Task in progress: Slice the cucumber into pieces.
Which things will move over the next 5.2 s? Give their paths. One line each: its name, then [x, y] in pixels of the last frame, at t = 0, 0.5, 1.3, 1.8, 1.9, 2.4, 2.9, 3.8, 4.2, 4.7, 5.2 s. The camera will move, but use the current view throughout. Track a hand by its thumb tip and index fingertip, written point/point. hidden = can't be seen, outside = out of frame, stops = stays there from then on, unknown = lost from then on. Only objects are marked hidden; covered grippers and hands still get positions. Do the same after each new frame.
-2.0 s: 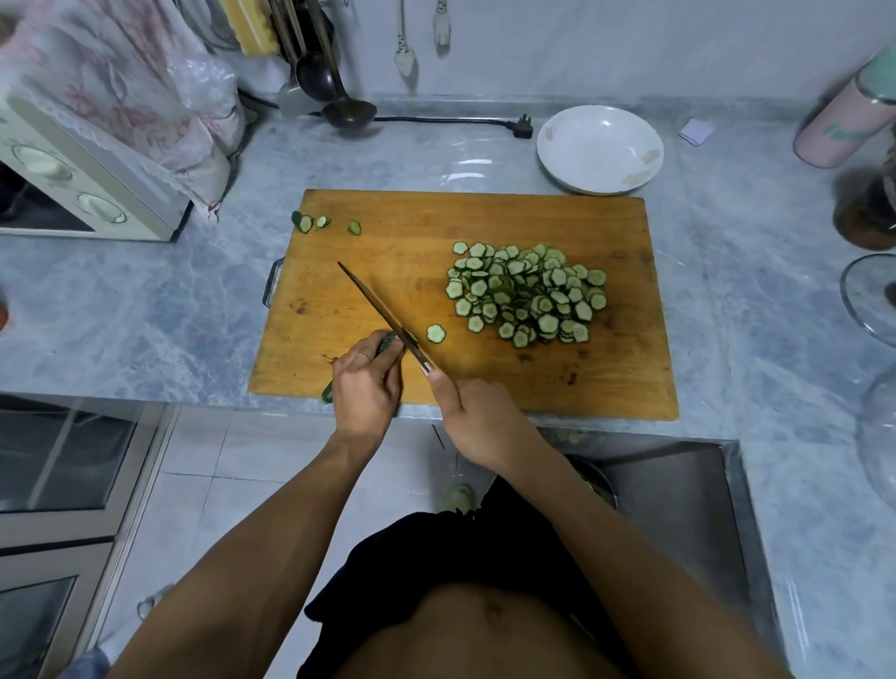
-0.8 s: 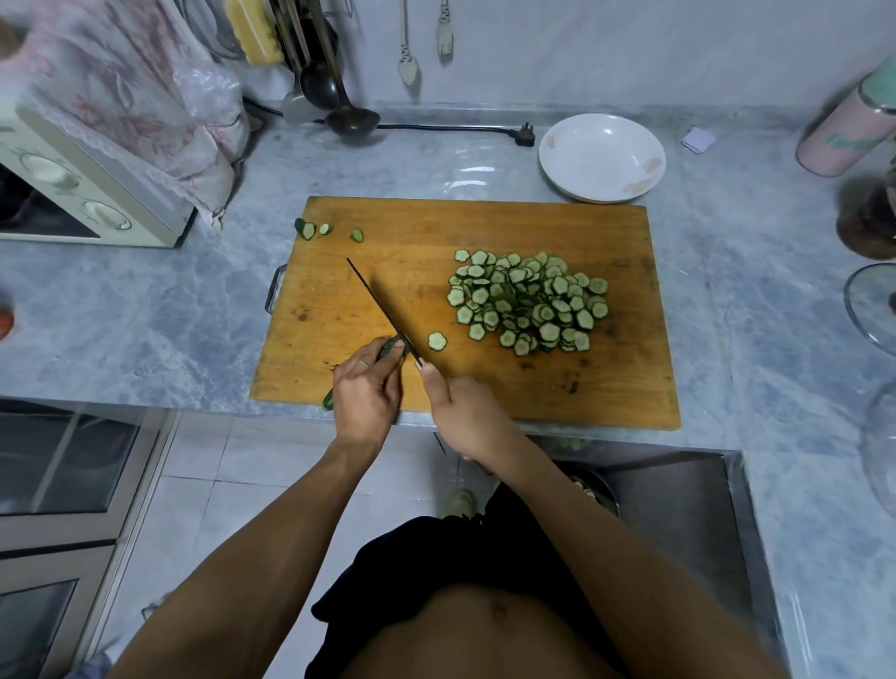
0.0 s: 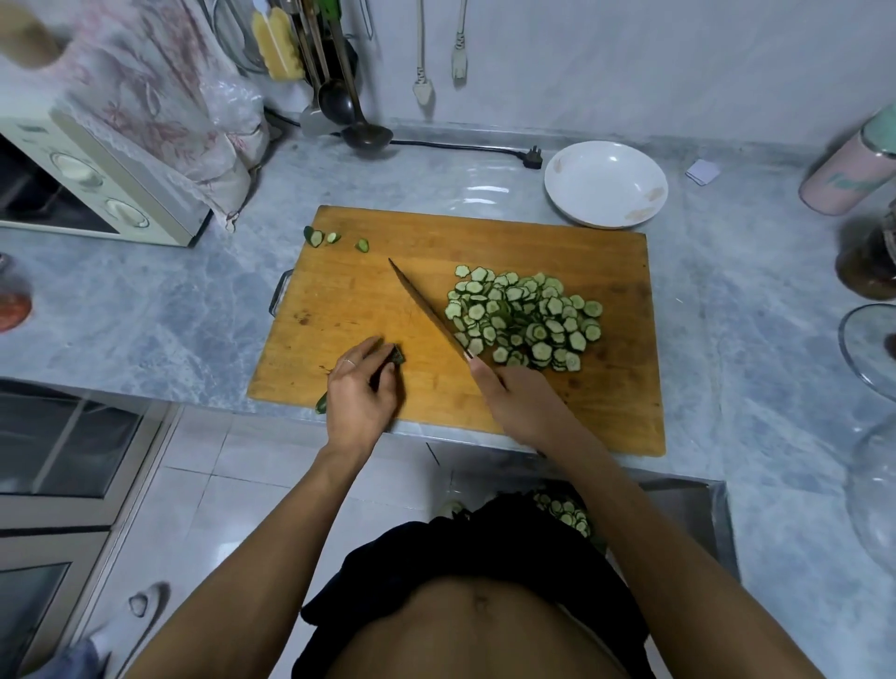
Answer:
kitchen cleaver: [437, 321] [462, 349] [447, 310] [402, 346] [401, 347] [399, 338] [395, 337] [384, 327] [391, 335] [392, 336] [384, 329]
cucumber: [360, 378] [357, 379] [381, 372] stops
left hand: [385, 367]/[392, 346] [468, 344]/[467, 337] [394, 372]/[386, 355] [392, 375]/[396, 360] stops
right hand: [469, 356]/[497, 406] [485, 388]/[518, 391] [492, 354]/[516, 403] [449, 382]/[487, 421] [447, 384]/[483, 423] [445, 375]/[471, 425] [441, 377]/[466, 426] [422, 364]/[442, 410] [436, 367]/[461, 416] [435, 371]/[464, 422] [424, 361]/[446, 409]

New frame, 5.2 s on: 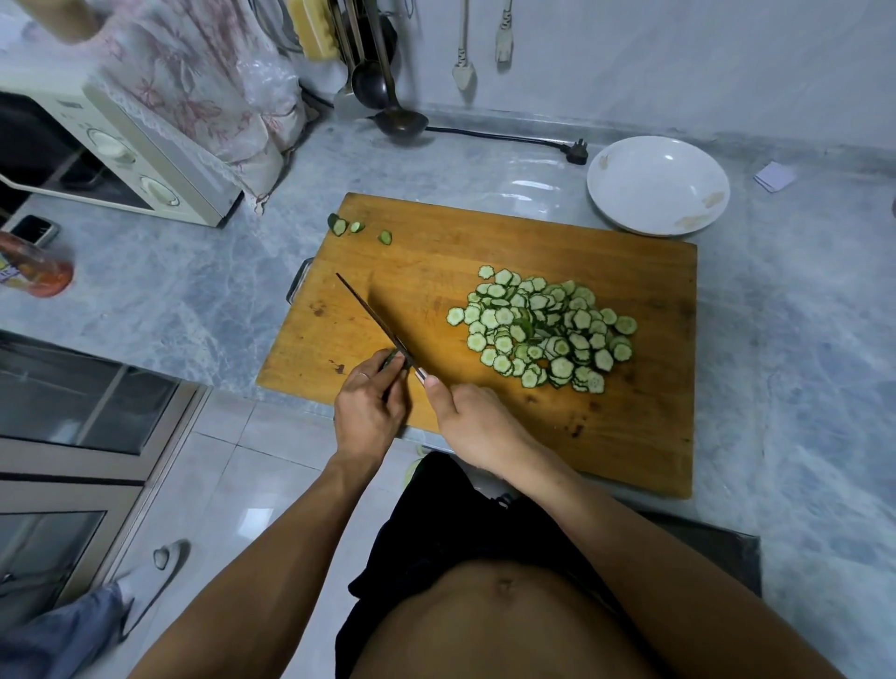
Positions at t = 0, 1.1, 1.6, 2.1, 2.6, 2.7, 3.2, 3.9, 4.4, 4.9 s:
kitchen cleaver: [388, 333] [389, 338] [398, 331] [391, 337] [389, 340] [390, 339] [383, 334] [437, 321] [406, 336] [404, 336]
right hand: [429, 370]/[446, 425] [437, 375]/[466, 438] [436, 367]/[451, 427] [440, 376]/[464, 441] [438, 375]/[463, 439] [439, 372]/[459, 437] [425, 370]/[446, 428] [469, 353]/[473, 413] [458, 379]/[476, 435] [446, 371]/[460, 434]

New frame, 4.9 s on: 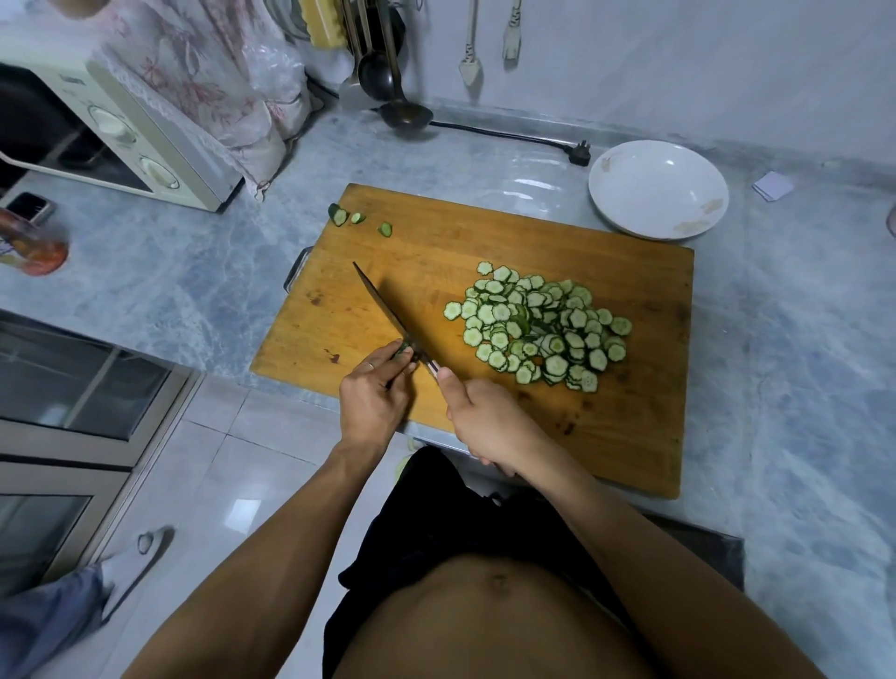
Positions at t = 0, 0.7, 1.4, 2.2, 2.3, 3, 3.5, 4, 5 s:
kitchen cleaver: [400, 326] [442, 317] [409, 322] [423, 324] [412, 325] [401, 322] [454, 317] [419, 329] [452, 310]
cucumber: [391, 370] [409, 368] [405, 365] [400, 367] [398, 367] [394, 368] [405, 374] [400, 369] [397, 366]
right hand: [442, 363]/[452, 426] [478, 354]/[485, 416] [450, 356]/[468, 423] [467, 361]/[473, 422] [461, 367]/[471, 428] [439, 358]/[458, 420] [483, 348]/[484, 409] [465, 371]/[468, 430] [480, 344]/[483, 404]

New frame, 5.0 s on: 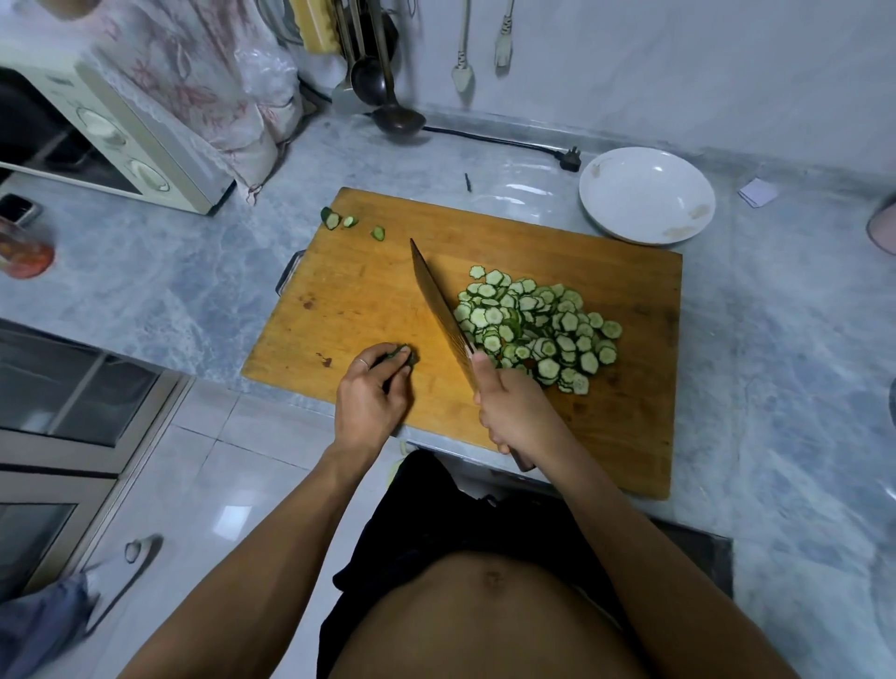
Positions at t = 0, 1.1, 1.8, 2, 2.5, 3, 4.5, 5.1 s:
kitchen cleaver: [445, 314] [407, 325] [446, 295] [439, 295] [466, 349] [475, 335] [501, 242] [524, 156]
cucumber: [391, 370] [390, 367] [387, 349] [403, 376] stops
left hand: [402, 370]/[406, 353] [399, 367]/[403, 349] [399, 342]/[401, 327] [371, 298]/[379, 287] [464, 322]/[472, 312] [445, 302]/[467, 300] [424, 196]/[430, 196] [450, 169]/[460, 151]
right hand: [473, 348]/[476, 407] [453, 363]/[463, 427] [480, 333]/[485, 393] [483, 346]/[521, 380] [495, 382]/[531, 382] [503, 372]/[537, 374] [535, 290]/[577, 325] [546, 188]/[584, 202]

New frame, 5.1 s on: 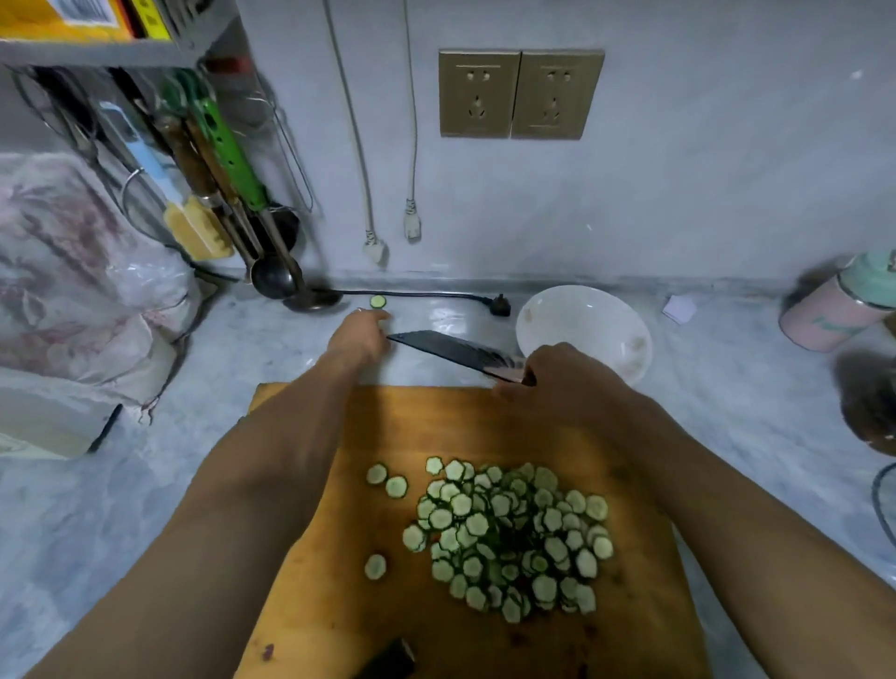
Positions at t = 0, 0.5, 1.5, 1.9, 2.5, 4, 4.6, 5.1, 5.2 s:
kitchen cleaver: [462, 353] [458, 348] [496, 487] [399, 562] [398, 616] [377, 660] [359, 613] [424, 587] [421, 587]
cucumber: [385, 664] [385, 664] [385, 664] outside [355, 676] [360, 635] stops
left hand: [379, 340]/[387, 316] [382, 316]/[391, 320] [389, 559]/[398, 547] outside/[403, 632] [371, 661]/[362, 622] [371, 623]/[371, 598] stops
right hand: [493, 384]/[537, 394] [488, 382]/[531, 389] [535, 549]/[589, 593] [465, 616]/[496, 665] [449, 632]/outside outside [420, 651]/outside [471, 631]/outside [473, 636]/outside

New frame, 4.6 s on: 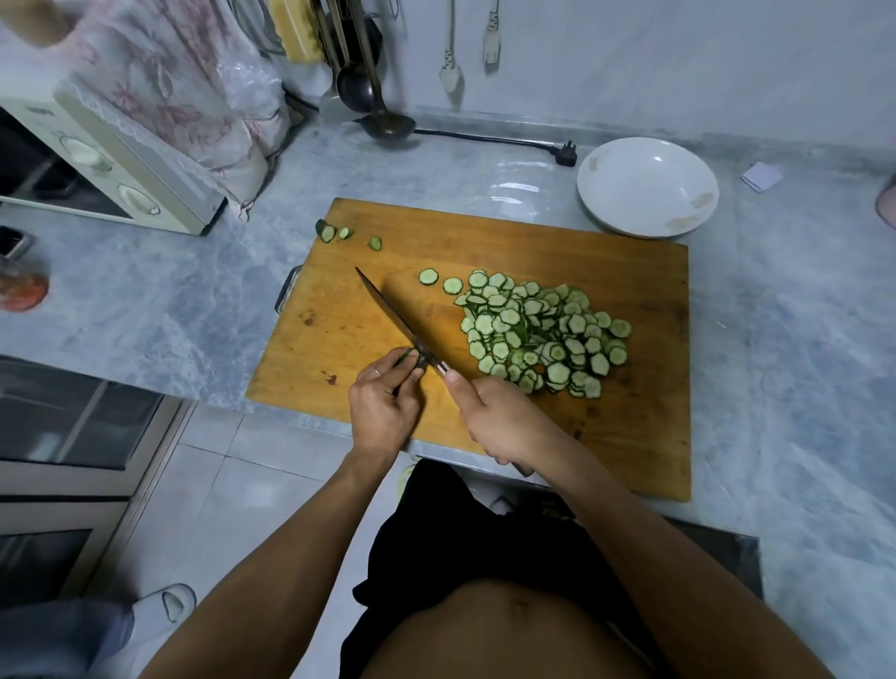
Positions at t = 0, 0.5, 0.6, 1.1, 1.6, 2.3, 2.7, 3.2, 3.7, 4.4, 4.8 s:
kitchen cleaver: [406, 328] [459, 321] [457, 319] [415, 339] [416, 341] [402, 333] [434, 336] [439, 332] [427, 348] [439, 375] [434, 375]
cucumber: [400, 371] [404, 372] [404, 373] [400, 372] [401, 373] [400, 374] [400, 373] [401, 376] [396, 373] [381, 396] hidden
left hand: [413, 374]/[413, 356] [411, 373]/[412, 354] [412, 374]/[411, 356] [408, 375]/[409, 355] [408, 374]/[408, 356] [407, 376]/[411, 356] [407, 374]/[408, 355] [411, 372]/[410, 354] [392, 367]/[397, 349] [436, 339]/[457, 319] [436, 348]/[467, 349]
right hand: [449, 366]/[473, 425] [492, 357]/[506, 412] [493, 357]/[505, 410] [470, 384]/[492, 433] [470, 388]/[493, 435] [445, 368]/[472, 425] [470, 360]/[481, 418] [485, 376]/[517, 422] [478, 401]/[519, 430] [462, 417]/[504, 418] [454, 413]/[494, 411]

